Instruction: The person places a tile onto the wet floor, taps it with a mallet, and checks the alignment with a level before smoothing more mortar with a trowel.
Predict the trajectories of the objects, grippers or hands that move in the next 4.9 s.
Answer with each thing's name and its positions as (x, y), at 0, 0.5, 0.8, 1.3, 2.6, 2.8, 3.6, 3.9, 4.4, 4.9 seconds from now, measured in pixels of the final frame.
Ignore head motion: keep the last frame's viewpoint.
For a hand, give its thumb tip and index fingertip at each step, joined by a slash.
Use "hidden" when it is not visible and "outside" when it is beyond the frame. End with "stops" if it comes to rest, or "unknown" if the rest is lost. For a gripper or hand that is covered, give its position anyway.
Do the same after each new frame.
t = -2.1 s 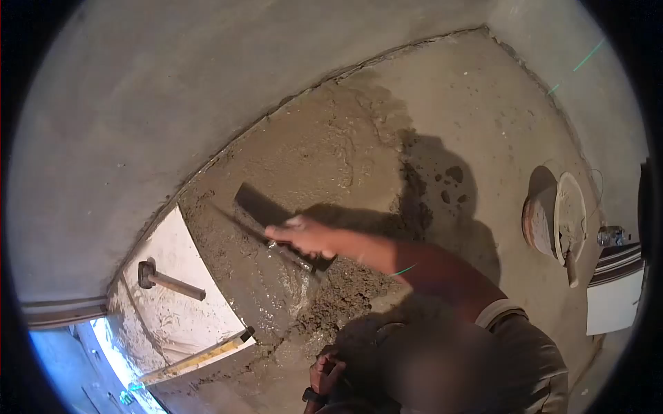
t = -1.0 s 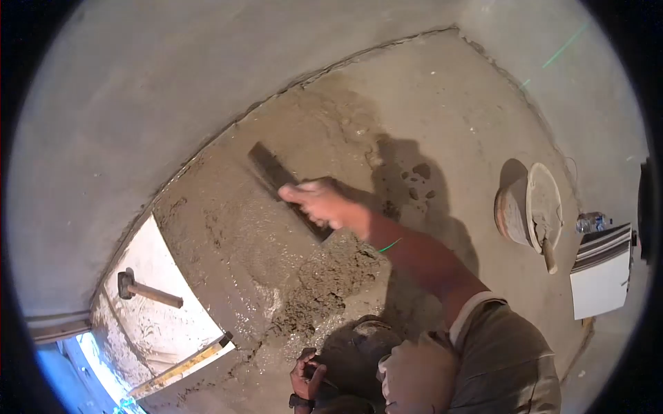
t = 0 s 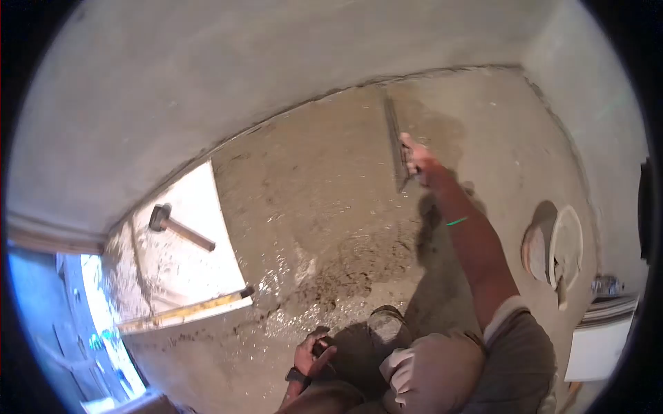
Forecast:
long rectangular finishing trowel: (396, 145) (255, 186) (223, 193) (235, 179) (339, 139) (382, 126) (244, 252) (237, 259) (238, 252) (235, 252)
right hand: (403, 136)/(401, 150) (260, 174)/(266, 189) (221, 182)/(231, 195) (235, 171)/(247, 187) (341, 128)/(351, 144) (387, 117)/(390, 134) (244, 243)/(250, 255) (237, 250)/(243, 261) stops

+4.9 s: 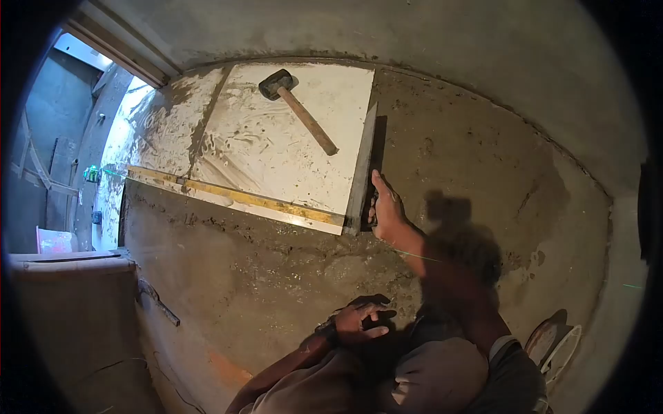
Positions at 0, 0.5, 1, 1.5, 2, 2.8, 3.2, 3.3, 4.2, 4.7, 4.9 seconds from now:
long rectangular finishing trowel: (364, 175) (363, 176) (384, 183) (376, 143) (371, 140) (393, 162) (416, 180) (436, 191) (423, 240) (500, 244) (459, 242)
right hand: (374, 172)/(364, 186) (373, 170)/(367, 190) (397, 178)/(386, 186) (386, 139)/(378, 157) (381, 135)/(372, 151) (403, 152)/(391, 169) (425, 178)/(419, 196) (444, 189)/(436, 209) (436, 244)/(424, 248) (505, 248)/(493, 256) (469, 250)/(455, 261)

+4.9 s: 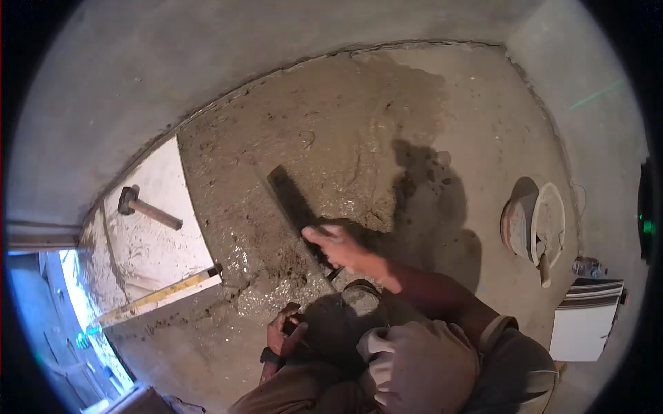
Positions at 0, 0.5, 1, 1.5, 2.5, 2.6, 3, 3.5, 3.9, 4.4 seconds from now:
long rectangular finishing trowel: (298, 227) (375, 177) (404, 165) (357, 167) (380, 146) (386, 145) (361, 146) (357, 155) (361, 163) (253, 251)
right hand: (309, 227)/(314, 242) (386, 174)/(386, 188) (414, 164)/(407, 178) (369, 165)/(366, 183) (388, 129)/(379, 140) (394, 131)/(384, 143) (371, 140)/(370, 156) (365, 151)/(368, 171) (370, 159)/(375, 178) (259, 240)/(271, 249)

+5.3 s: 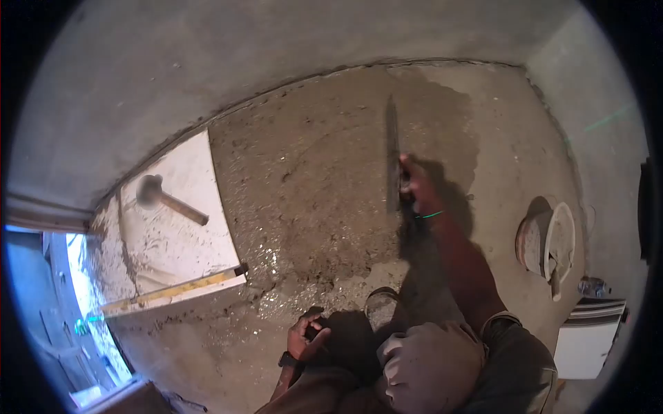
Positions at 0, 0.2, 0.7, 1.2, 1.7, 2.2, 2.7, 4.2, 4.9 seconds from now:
long rectangular finishing trowel: (395, 158) (375, 169) (430, 171) (444, 161) (379, 168) (423, 197) (368, 193) (318, 260) (287, 224)
right hand: (401, 157)/(399, 173) (389, 167)/(389, 184) (445, 170)/(434, 183) (451, 157)/(457, 161) (392, 170)/(400, 166) (436, 200)/(443, 192) (376, 190)/(384, 180) (338, 262)/(333, 244) (304, 226)/(305, 210)

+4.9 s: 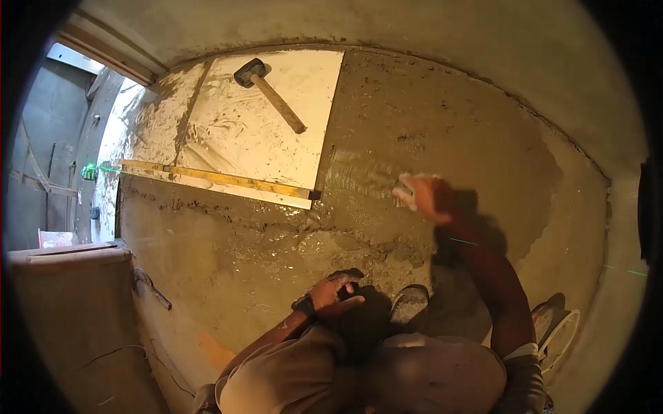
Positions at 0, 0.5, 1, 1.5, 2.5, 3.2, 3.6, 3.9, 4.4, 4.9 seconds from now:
long rectangular finishing trowel: (382, 180) (421, 166) (365, 109) (353, 88) (330, 249) (343, 184) (340, 171) (337, 165) (343, 162) (380, 164)
left hand: (362, 302)/(357, 278) (361, 303)/(357, 280) (357, 304)/(357, 281) (355, 302)/(353, 284) (356, 307)/(351, 292) (359, 308)/(352, 295) (359, 307)/(353, 293) (360, 309)/(355, 293) (360, 308)/(355, 291) (363, 307)/(359, 287)
right hand: (399, 191)/(404, 178) (433, 165)/(426, 173) (347, 109)/(357, 113) (334, 81)/(347, 87) (307, 276)/(314, 278) (320, 207)/(324, 207) (315, 190)/(319, 192) (314, 188)/(318, 191) (318, 183)/(323, 186) (359, 185)/(363, 188)

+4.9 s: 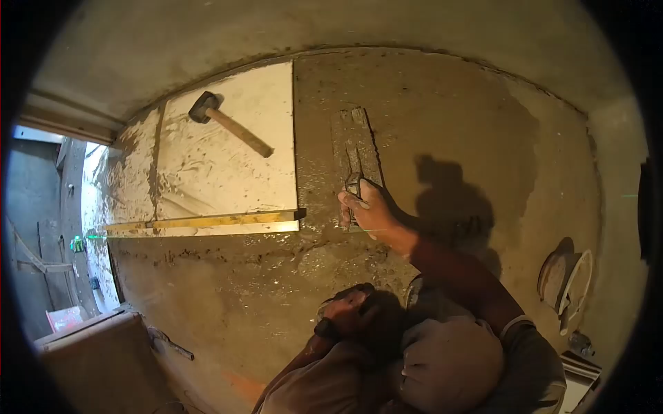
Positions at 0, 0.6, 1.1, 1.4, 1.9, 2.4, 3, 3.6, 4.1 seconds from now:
long rectangular finishing trowel: (355, 168) (455, 172) (511, 182) (517, 181) (383, 180) (462, 110) (444, 129) (318, 94) (333, 92)
right hand: (340, 194)/(344, 195) (444, 194)/(447, 199) (509, 194)/(507, 196) (516, 197)/(510, 203) (390, 198)/(400, 196) (459, 106)/(461, 120) (458, 133)/(454, 145) (303, 92)/(309, 100) (316, 91)/(324, 101)

